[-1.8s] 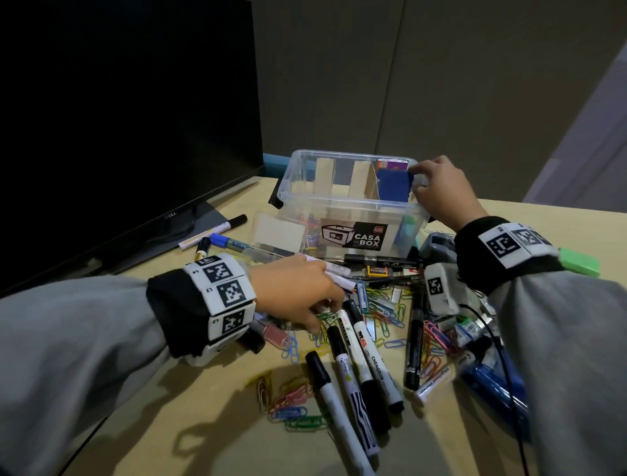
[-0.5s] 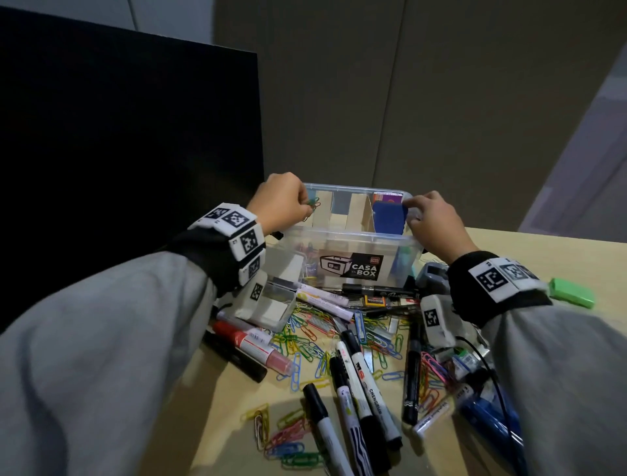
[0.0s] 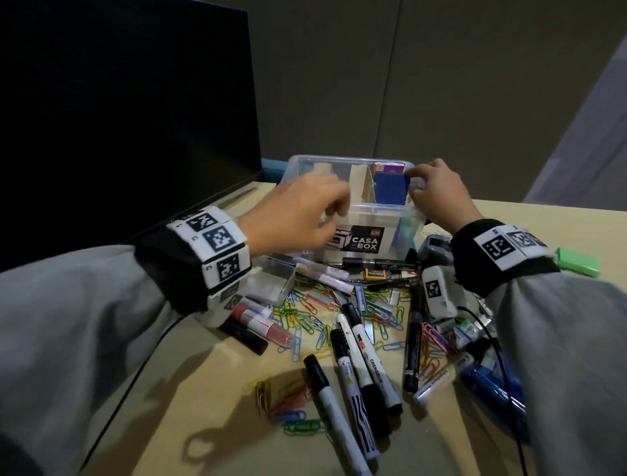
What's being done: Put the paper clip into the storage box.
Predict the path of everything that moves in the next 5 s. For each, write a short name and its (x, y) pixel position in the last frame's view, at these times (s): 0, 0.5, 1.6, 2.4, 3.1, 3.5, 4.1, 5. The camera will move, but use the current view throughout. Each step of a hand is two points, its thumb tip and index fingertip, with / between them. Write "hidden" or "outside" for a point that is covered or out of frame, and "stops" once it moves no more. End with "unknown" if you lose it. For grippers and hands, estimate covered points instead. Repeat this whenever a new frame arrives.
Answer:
pinch of yellow and blue paper clips: hidden hidden (326, 310) (318, 173) hidden hidden hidden hidden
tangle of colored paper clips: hidden hidden hidden hidden hidden (285, 291) (294, 289) (309, 195)
left hand: (340, 221)/(346, 216) (297, 369)/(335, 317) (328, 308)/(326, 305) (318, 178)/(313, 178) (338, 269)/(327, 264) (273, 295)/(277, 279) (287, 290)/(297, 282) (318, 193)/(318, 184)

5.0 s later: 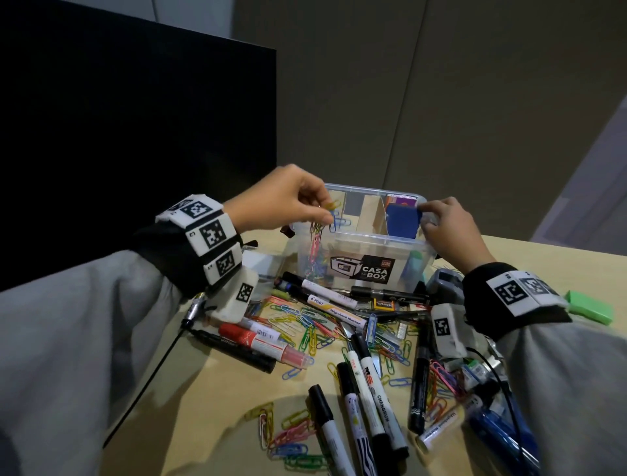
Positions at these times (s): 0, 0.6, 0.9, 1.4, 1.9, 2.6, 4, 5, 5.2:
tangle of colored paper clips: (324, 224) (313, 211) hidden hidden hidden hidden hidden hidden hidden
pinch of colored paper clips: hidden hidden hidden hidden (292, 314) (311, 274) hidden hidden hidden
pinch of colored paper clips: hidden hidden hidden hidden hidden hidden (307, 323) (312, 306) (324, 246)
left hand: (333, 222)/(334, 214) (328, 198)/(323, 192) (327, 208)/(315, 208) (282, 317)/(302, 301) (289, 315)/(301, 306) (308, 284)/(308, 277) (307, 327)/(324, 315) (310, 300)/(322, 286) (322, 255)/(327, 238)

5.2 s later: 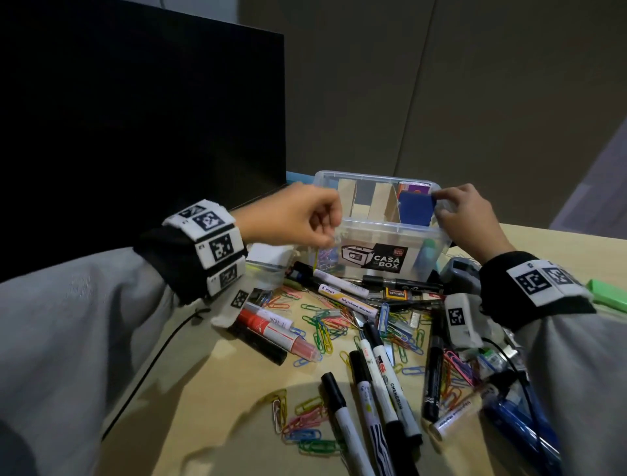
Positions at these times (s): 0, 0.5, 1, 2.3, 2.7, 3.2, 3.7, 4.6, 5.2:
pinch of yellow paper clips: (322, 336) (322, 336) (322, 336) (350, 262) (341, 170) hidden hidden hidden hidden
pinch of blue and pink paper clips: hidden hidden hidden hidden hidden (324, 325) (324, 325) (326, 312) (336, 229)
left hand: (333, 245)/(338, 227) (341, 196)/(336, 174) (332, 303)/(337, 297) (345, 273)/(344, 264) (343, 180)/(336, 178) (359, 268)/(354, 260) (321, 336)/(338, 310) (326, 311)/(320, 307) (337, 229)/(337, 232)

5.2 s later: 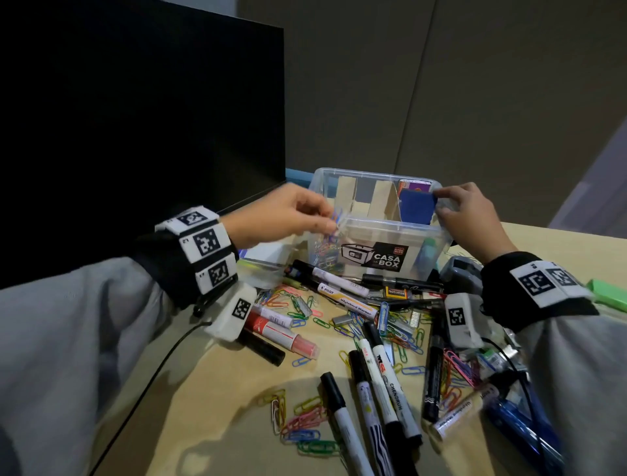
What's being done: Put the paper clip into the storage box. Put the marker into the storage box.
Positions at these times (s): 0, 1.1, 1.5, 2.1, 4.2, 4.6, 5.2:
black marker: (259, 345) (259, 345) (259, 345) (259, 345) hidden (295, 356) (282, 328)
cluster of colored paper clips: (302, 422) (302, 422) (302, 422) (300, 442) hidden hidden (330, 343)
left hand: (336, 228)/(337, 231) (332, 198)/(326, 188) (328, 199)/(323, 201) (326, 199)/(326, 207) (335, 202)/(333, 200) stops
right hand: (442, 200)/(433, 191) (441, 197)/(441, 193) (324, 271)/(320, 273) outside/(264, 456) unknown

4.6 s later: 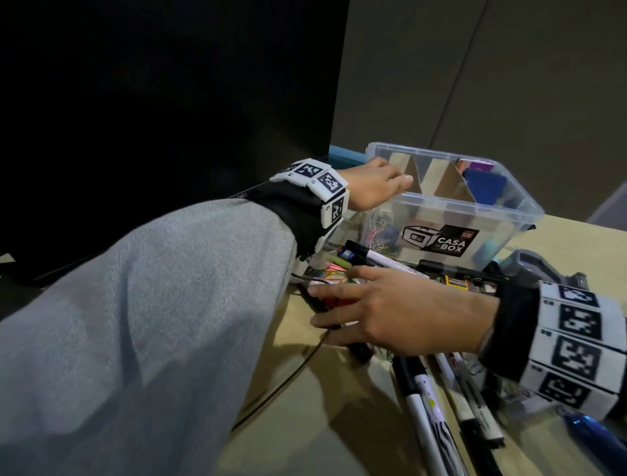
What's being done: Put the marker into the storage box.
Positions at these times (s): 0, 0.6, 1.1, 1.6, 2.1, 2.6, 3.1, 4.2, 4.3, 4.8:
black marker: (348, 339) (339, 310) (349, 290) (460, 184) (490, 131) (445, 177) hidden hidden hidden hidden
white marker with black cap: (384, 260) (384, 260) (384, 260) (384, 260) (384, 260) (384, 260) (384, 260) (401, 263) (406, 254) (516, 123)
white marker with yellow label: (393, 283) (393, 283) (393, 283) (393, 283) (393, 283) (393, 283) (393, 283) (392, 279) (393, 269) (459, 160)
left hand: (407, 180)/(396, 179) (408, 180)/(397, 180) (408, 179)/(401, 178) (416, 155)/(432, 154) (461, 164)/(458, 168) (402, 174)/(392, 152) (398, 163)/(407, 147) (388, 267)/(399, 263) (392, 258)/(399, 255) (433, 184)/(440, 170)
right hand: (354, 331)/(323, 338) (351, 307)/(359, 302) (371, 309)/(375, 290) (486, 190)/(487, 194) (496, 109)/(503, 118) (434, 143)/(455, 136) (435, 168)/(449, 178) (417, 273)/(422, 275) (419, 261)/(424, 264) (560, 88)/(556, 100)

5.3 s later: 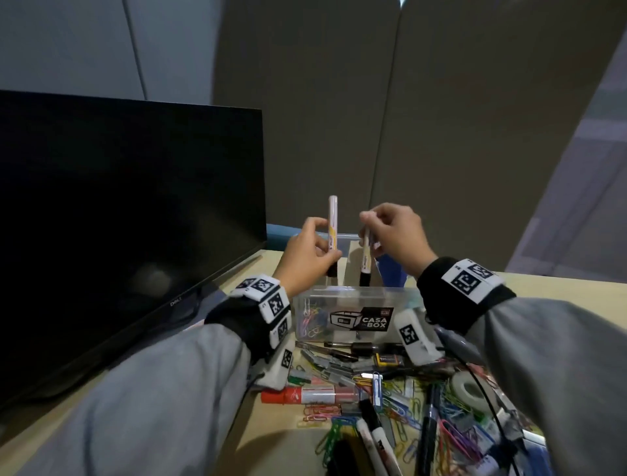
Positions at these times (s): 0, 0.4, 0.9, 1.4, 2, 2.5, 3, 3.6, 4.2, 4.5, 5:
white marker with yellow label: (333, 234) (348, 241) (368, 216) (358, 254) hidden hidden hidden hidden hidden hidden hidden
red marker: (310, 396) (310, 396) (310, 396) (310, 396) (310, 396) (310, 396) (315, 396) (337, 277) (351, 255) hidden hidden
left hand: (342, 249)/(332, 220) (348, 254)/(330, 221) (350, 255)/(340, 237) (341, 262)/(343, 241) (339, 259)/(343, 247) (334, 268)/(336, 258) (315, 410)/(322, 381) (344, 282)/(338, 265) (364, 251)/(351, 252) (356, 253)/(344, 248) (321, 441)/(330, 394)
right hand: (363, 211)/(363, 221) (363, 225)/(357, 235) (369, 204)/(385, 179) (352, 244)/(354, 228) (354, 263)/(354, 250) (356, 270)/(356, 258) (356, 272)/(354, 267) (370, 259)/(361, 251) (371, 249)/(362, 243) (367, 253)/(362, 252) (364, 262)/(360, 262)

